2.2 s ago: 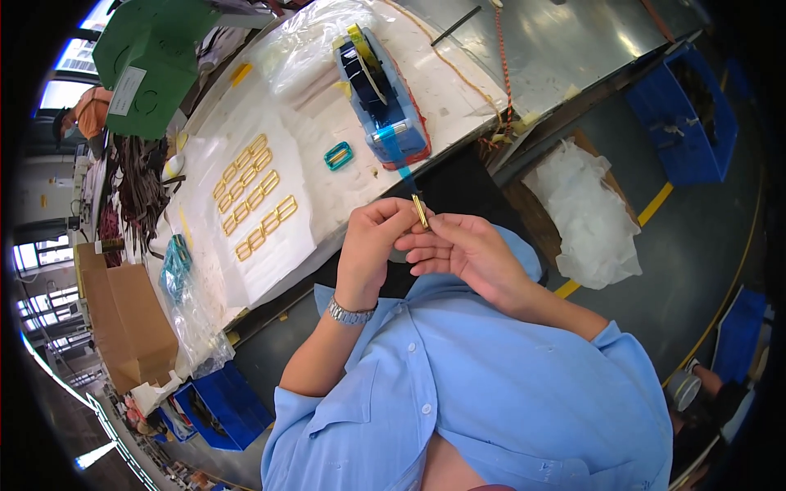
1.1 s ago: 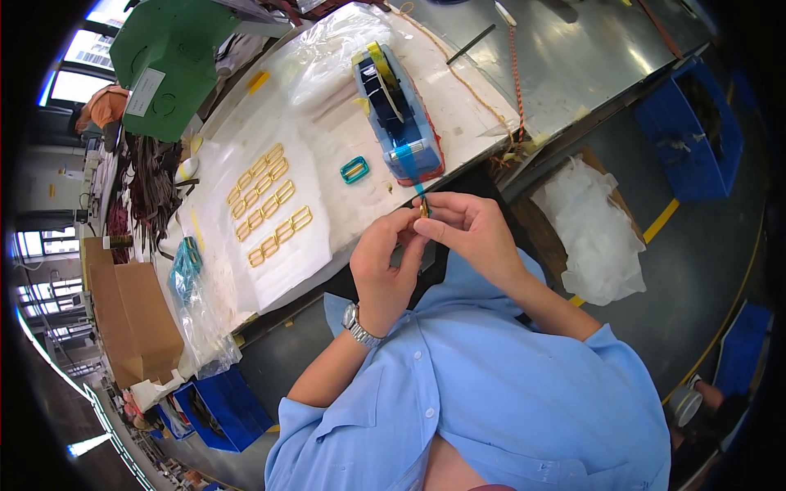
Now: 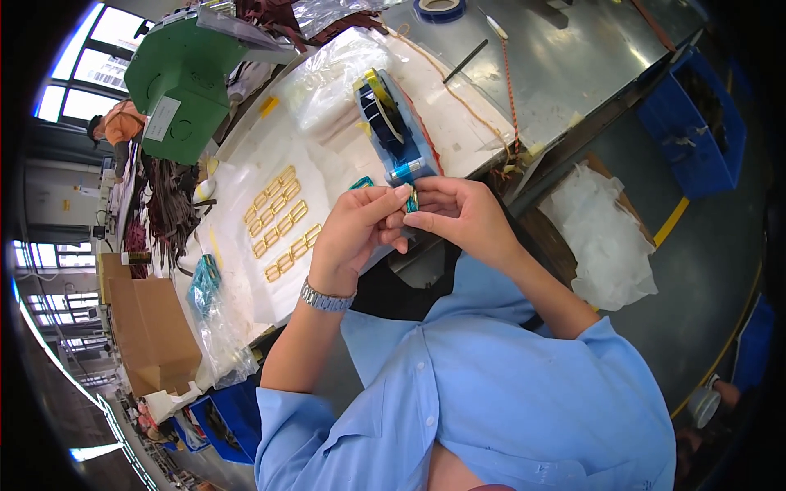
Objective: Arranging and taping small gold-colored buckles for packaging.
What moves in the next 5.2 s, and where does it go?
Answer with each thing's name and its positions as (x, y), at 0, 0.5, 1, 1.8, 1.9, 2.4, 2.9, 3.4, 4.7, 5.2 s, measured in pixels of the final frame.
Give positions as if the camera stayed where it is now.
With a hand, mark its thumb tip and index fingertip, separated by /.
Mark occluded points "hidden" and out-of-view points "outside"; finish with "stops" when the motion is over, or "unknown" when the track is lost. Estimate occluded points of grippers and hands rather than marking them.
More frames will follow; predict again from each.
gold rectangular buckle: (411, 201) (428, 222) (415, 272) (365, 183) stops
gold rectangular buckle: (313, 236) (313, 236) (313, 236) (313, 236) (313, 236) (313, 236) (313, 236) (313, 236) (440, 254) (439, 254)
blue adhesive tape: (407, 179) (406, 169) (406, 169) (406, 169) (406, 169) (409, 147) (439, 207) (446, 213) (426, 215) (427, 215)
left hand: (400, 184)/(402, 210) (419, 210)/(419, 229) (408, 262)/(425, 264) (370, 195)/(361, 180) (369, 196)/(361, 180) (383, 141)/(378, 124) (371, 130)/(360, 103) (307, 249)/(305, 242) (434, 258)/(442, 258) (436, 258)/(442, 252)
right hand: (410, 217)/(404, 190) (428, 239)/(427, 206) (413, 290)/(393, 241) (451, 199)/(445, 171) (448, 188)/(443, 162) (409, 164)/(406, 170) (449, 248)/(444, 255) (453, 256)/(445, 259) (450, 266)/(437, 258) (450, 267)/(436, 257)

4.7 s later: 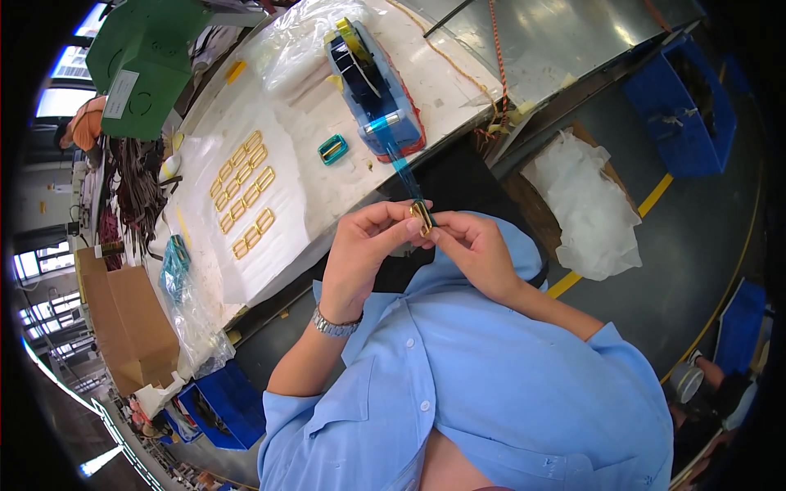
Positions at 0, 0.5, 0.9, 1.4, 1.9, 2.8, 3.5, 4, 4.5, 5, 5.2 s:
gold rectangular buckle: (421, 218) (421, 218) (422, 218) (420, 213) (421, 216) (414, 193) (403, 179) (399, 170) (390, 162) (394, 160) (393, 179)
blue adhesive tape: (405, 176) (406, 176) (406, 176) (406, 174) (406, 173) (405, 165) (398, 161) (387, 145) (381, 136) (382, 135) (380, 124)
left hand: (415, 223)/(423, 222) (418, 223)/(423, 216) (415, 221)/(423, 216) (416, 214)/(422, 216) (415, 210)/(426, 211) (416, 191)/(415, 204) (403, 195)/(405, 191) (393, 161)/(394, 178) (381, 146)/(381, 169) (392, 178)/(393, 145) (407, 198)/(407, 168)
right hand: (433, 232)/(417, 223) (432, 233)/(416, 222) (431, 234)/(414, 226) (435, 214)/(412, 227) (439, 215)/(424, 233) (416, 217)/(411, 176) (409, 197)/(405, 187) (407, 188)/(398, 155) (389, 180)/(386, 152) (390, 166)/(386, 153) (407, 176)/(400, 176)

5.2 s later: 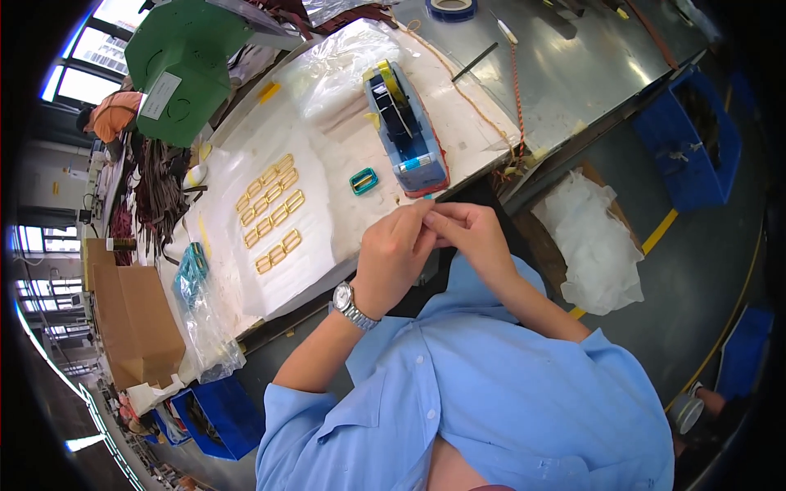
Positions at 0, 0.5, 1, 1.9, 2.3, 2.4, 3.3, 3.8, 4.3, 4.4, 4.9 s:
gold rectangular buckle: (420, 213) (417, 252) (410, 242) (363, 178) stops
gold rectangular buckle: (291, 241) (291, 241) (291, 241) (291, 241) (291, 241) (291, 241) (291, 241) (293, 229) (296, 214) (360, 235) (431, 249)
blue adhesive tape: (411, 164) (411, 164) (411, 164) (411, 164) (411, 148) (409, 165) (437, 211) (436, 214) (435, 218) (434, 219) (426, 210)
left hand: (429, 231)/(432, 204) (410, 267)/(411, 238) (405, 259)/(401, 233) (364, 171)/(361, 152) (396, 128)/(391, 100) (395, 125)/(383, 95) (280, 173)/(277, 165) (297, 241)/(293, 239) (296, 225)/(298, 224) (349, 241)/(349, 236) (424, 249)/(428, 250)
right hand: (431, 211)/(423, 210) (429, 269)/(418, 239) (417, 227)/(409, 230) (456, 146)/(452, 141) (416, 144)/(416, 147) (424, 169)/(421, 172) (449, 251)/(447, 257) (447, 255)/(441, 258) stops

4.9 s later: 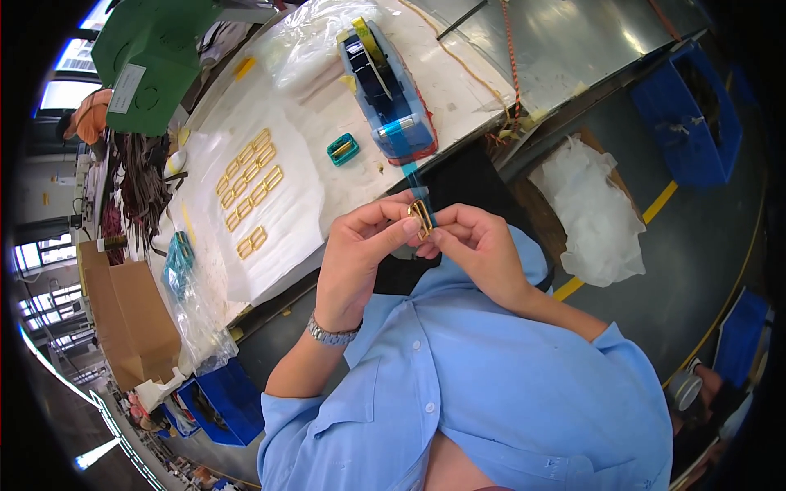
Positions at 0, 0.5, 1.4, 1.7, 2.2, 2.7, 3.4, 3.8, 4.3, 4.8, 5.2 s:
gold rectangular buckle: (420, 221) (422, 215) (426, 207) (421, 203) (421, 201) (421, 203) (417, 191) (411, 181) (406, 166) (408, 165) (409, 180)
blue adhesive tape: (413, 178) (410, 174) (411, 171) (410, 169) (408, 171) (409, 172) (409, 166) (408, 162) (400, 147) stops
left hand: (412, 222)/(417, 223) (416, 215)/(423, 212) (417, 204)/(424, 211) (415, 201)/(416, 212) (415, 202)/(414, 214) (413, 202)/(413, 216) (407, 191)/(414, 195) (410, 205)/(409, 193) (407, 173)/(403, 178) (404, 177)/(404, 185) (406, 189)/(408, 202)
right hand: (435, 232)/(426, 229) (434, 231)/(420, 220) (443, 211)/(423, 221) (431, 223)/(422, 217) (429, 238)/(418, 200) (436, 238)/(435, 179) (413, 215)/(404, 171) (409, 196)/(402, 176) (417, 184)/(399, 161) (410, 191)/(393, 169) (407, 204)/(390, 194)

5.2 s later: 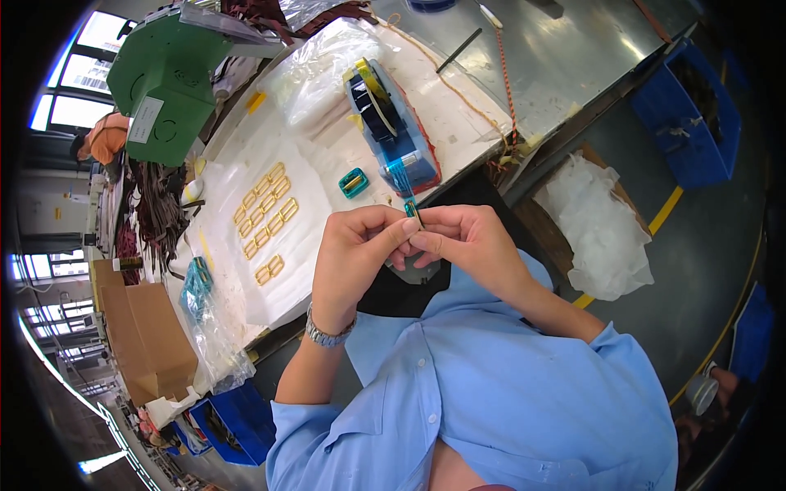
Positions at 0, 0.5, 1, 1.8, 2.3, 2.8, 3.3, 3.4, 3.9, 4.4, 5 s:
gold rectangular buckle: (413, 215) (413, 206) (410, 196) (428, 253) (389, 229) (355, 179) stops
blue adhesive tape: (403, 184) (402, 180) (399, 174) (401, 163) (401, 163) (401, 163) (397, 149) (396, 148) (430, 215) (429, 213) (437, 223)
left hand: (412, 221)/(414, 232) (408, 200)/(406, 219) (400, 218)/(397, 205) (428, 268)/(427, 242) (388, 246)/(375, 223) (357, 191)/(342, 175) (347, 185)/(335, 168) (355, 167)/(347, 149) (374, 125)/(369, 97) (342, 135)/(330, 104) (283, 267)/(279, 266)
right hand: (413, 235)/(397, 225) (413, 227)/(407, 187) (404, 212)/(403, 195) (440, 267)/(427, 233) (419, 258)/(408, 213) (462, 178)/(451, 156) (401, 160)/(408, 156) (399, 156)/(401, 153) (449, 266)/(448, 270) (451, 262)/(450, 266) (449, 276)/(445, 278)

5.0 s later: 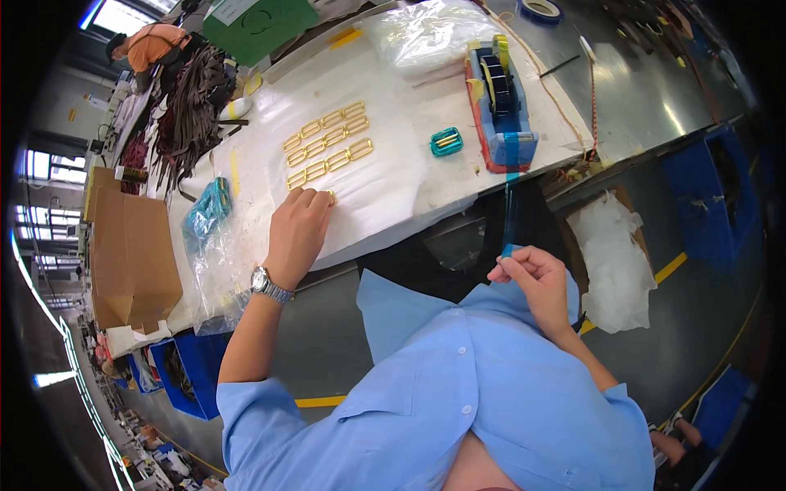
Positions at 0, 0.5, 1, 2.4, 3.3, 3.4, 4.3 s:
gold rectangular buckle: (327, 199) (365, 194) (498, 254) (503, 240) (501, 224) (502, 222) (501, 201)
blue adhesive tape: (511, 206) (503, 212) (501, 203) (499, 193) (498, 187) (499, 186) (500, 175)
left hand: (329, 208)/(325, 206) (359, 204)/(360, 200) (494, 260)/(496, 259) (494, 238)/(501, 246) (492, 238)/(493, 244) (489, 243)/(489, 233) (497, 191)/(488, 206)
right hand: (507, 260)/(501, 261) (502, 262)/(495, 261) (503, 267)/(492, 259) (512, 259)/(501, 232) (497, 238)/(493, 210) (499, 237)/(494, 210) (500, 226)/(496, 179)

